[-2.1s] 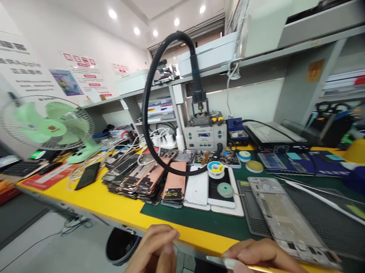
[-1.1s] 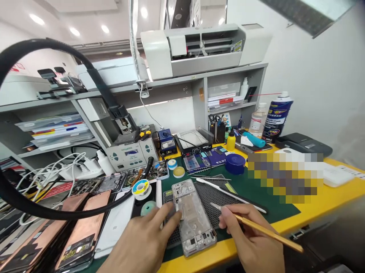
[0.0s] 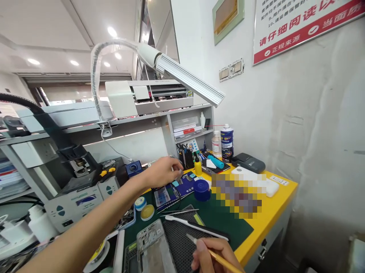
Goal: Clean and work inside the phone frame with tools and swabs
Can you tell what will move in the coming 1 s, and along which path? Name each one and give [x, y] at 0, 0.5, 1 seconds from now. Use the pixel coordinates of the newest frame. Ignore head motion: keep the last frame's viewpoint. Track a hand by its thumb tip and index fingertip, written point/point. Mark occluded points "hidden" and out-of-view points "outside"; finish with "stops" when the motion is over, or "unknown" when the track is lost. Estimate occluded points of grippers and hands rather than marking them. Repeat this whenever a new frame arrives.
left hand: [181, 176]/[179, 176] [191, 187]/[189, 182] [160, 182]/[159, 187]

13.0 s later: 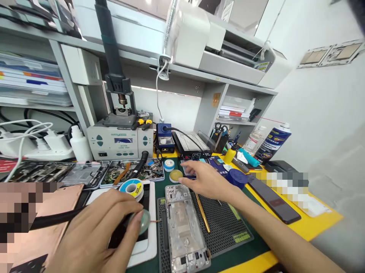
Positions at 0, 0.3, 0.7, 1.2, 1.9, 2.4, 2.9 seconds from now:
small round tin of yellow flux: [176, 176] [176, 176] [161, 189] [155, 203] [164, 203] [164, 209] [161, 210]
white tin lid with yellow label: hidden hidden [156, 193] [150, 207] [150, 203] hidden hidden
left hand: [133, 215]/[139, 214] [138, 217]/[144, 218] [150, 210]/[147, 186] [152, 219]/[153, 190] [142, 220]/[153, 190] unknown
right hand: [180, 180]/[181, 166] [174, 173]/[175, 165] [158, 196]/[164, 176] [153, 220]/[166, 193] [167, 222]/[167, 197] [165, 238]/[157, 197] [163, 208]/[156, 187]

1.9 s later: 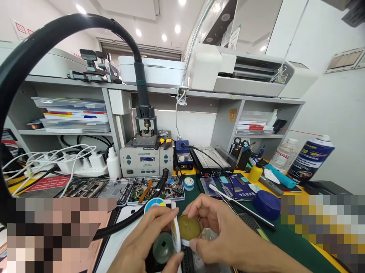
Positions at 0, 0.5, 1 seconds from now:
small round tin of yellow flux: [189, 228] [190, 237] [188, 237]
right hand: [194, 252]/[191, 221] [194, 272]/[182, 221] [191, 235]/[180, 210]

